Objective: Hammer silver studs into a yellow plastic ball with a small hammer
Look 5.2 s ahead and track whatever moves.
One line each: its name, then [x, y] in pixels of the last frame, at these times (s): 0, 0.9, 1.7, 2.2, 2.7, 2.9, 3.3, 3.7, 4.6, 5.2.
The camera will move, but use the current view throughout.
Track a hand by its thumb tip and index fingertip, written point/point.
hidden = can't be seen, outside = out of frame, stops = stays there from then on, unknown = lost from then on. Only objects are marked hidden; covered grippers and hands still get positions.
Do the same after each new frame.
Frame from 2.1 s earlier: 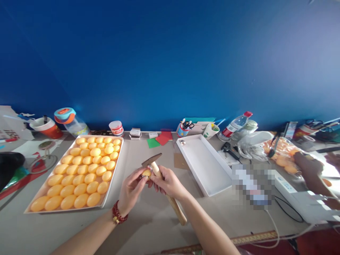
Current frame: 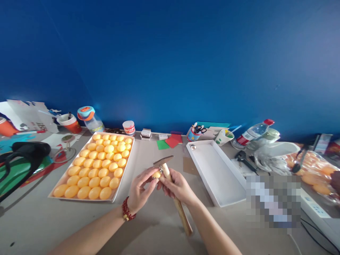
yellow plastic ball with silver studs: [157, 174] [151, 169] [151, 168] [151, 168] [151, 168] [151, 169] [151, 170] [151, 168] [155, 171] [153, 171]
small wooden-handled hammer: [175, 193] [178, 180] [176, 180] [176, 180] [175, 182] [175, 182] [173, 184] [176, 182] stops
left hand: [155, 180]/[159, 170] [155, 172]/[154, 160] [154, 172]/[152, 163] [154, 171]/[152, 163] [154, 173]/[152, 163] [153, 173]/[153, 163] [154, 174]/[154, 163] [153, 171]/[152, 162] [156, 177]/[156, 164] [151, 171]/[153, 166]
right hand: [160, 177]/[161, 178] [173, 176]/[171, 175] [171, 177]/[169, 176] [171, 177]/[169, 176] [169, 177]/[168, 177] [169, 177]/[169, 177] [167, 179]/[167, 179] [169, 177]/[170, 178] [169, 176]/[168, 173] [169, 175]/[168, 178]

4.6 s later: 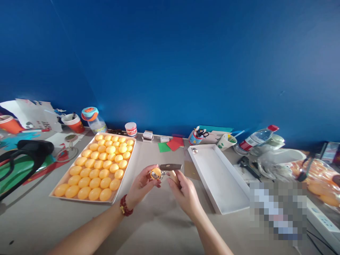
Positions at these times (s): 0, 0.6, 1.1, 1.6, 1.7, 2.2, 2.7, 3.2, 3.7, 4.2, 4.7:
yellow plastic ball with silver studs: [156, 174] [154, 174] [151, 170] [151, 171] [151, 171] [151, 172] [151, 172] [152, 172] [153, 175] [156, 178] [156, 181]
small wooden-handled hammer: [178, 183] [177, 184] [177, 187] [175, 188] [176, 188] [174, 187] [176, 188] [176, 188] [178, 190] [171, 197] [170, 197]
left hand: [157, 181]/[158, 167] [152, 174]/[154, 169] [152, 173]/[151, 166] [152, 173]/[151, 166] [153, 174]/[151, 167] [153, 175]/[152, 168] [153, 175]/[152, 168] [154, 176]/[153, 169] [156, 178]/[155, 170] [158, 180]/[160, 171] [160, 186]/[160, 176]
right hand: [170, 179]/[169, 177] [170, 179]/[169, 182] [171, 182]/[170, 183] [170, 183]/[169, 184] [170, 183]/[169, 185] [169, 183]/[168, 184] [169, 183]/[168, 183] [170, 183]/[169, 184] [171, 176]/[167, 181] [164, 179]/[161, 177] [161, 181]/[159, 175]

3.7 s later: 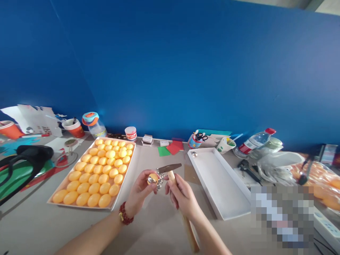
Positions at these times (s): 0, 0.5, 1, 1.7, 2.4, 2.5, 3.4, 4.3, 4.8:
yellow plastic ball with silver studs: [153, 179] [156, 183] [156, 186] [154, 183] [155, 184] [155, 184] [158, 184] [150, 179] [150, 180]
small wooden-handled hammer: [178, 195] [172, 202] [170, 202] [185, 197] [172, 201] [172, 200] [173, 203] [171, 179] [166, 179]
left hand: [155, 183]/[155, 174] [158, 185]/[160, 175] [160, 191]/[160, 180] [156, 185]/[157, 177] [156, 189]/[159, 178] [156, 188]/[158, 177] [157, 189]/[161, 179] [152, 181]/[153, 176] [152, 181]/[153, 177]
right hand: [171, 180]/[167, 186] [164, 183]/[161, 182] [161, 186]/[159, 179] [186, 173]/[180, 171] [163, 183]/[163, 180] [163, 182]/[163, 179] [163, 183]/[164, 179] [168, 180]/[168, 181] [165, 181]/[164, 182]

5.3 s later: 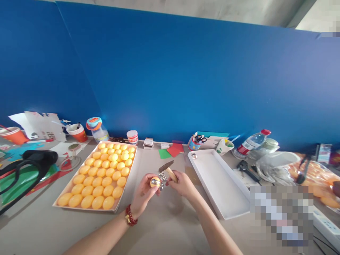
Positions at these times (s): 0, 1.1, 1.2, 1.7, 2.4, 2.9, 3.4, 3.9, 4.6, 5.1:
small wooden-handled hammer: [176, 181] [181, 195] [180, 196] [177, 197] [177, 201] stops
right hand: [171, 182]/[169, 182] [165, 182]/[166, 181] [165, 182]/[166, 181] [163, 183]/[164, 183] [165, 184]/[165, 185] [165, 184]/[166, 184] [164, 183]/[166, 185] stops

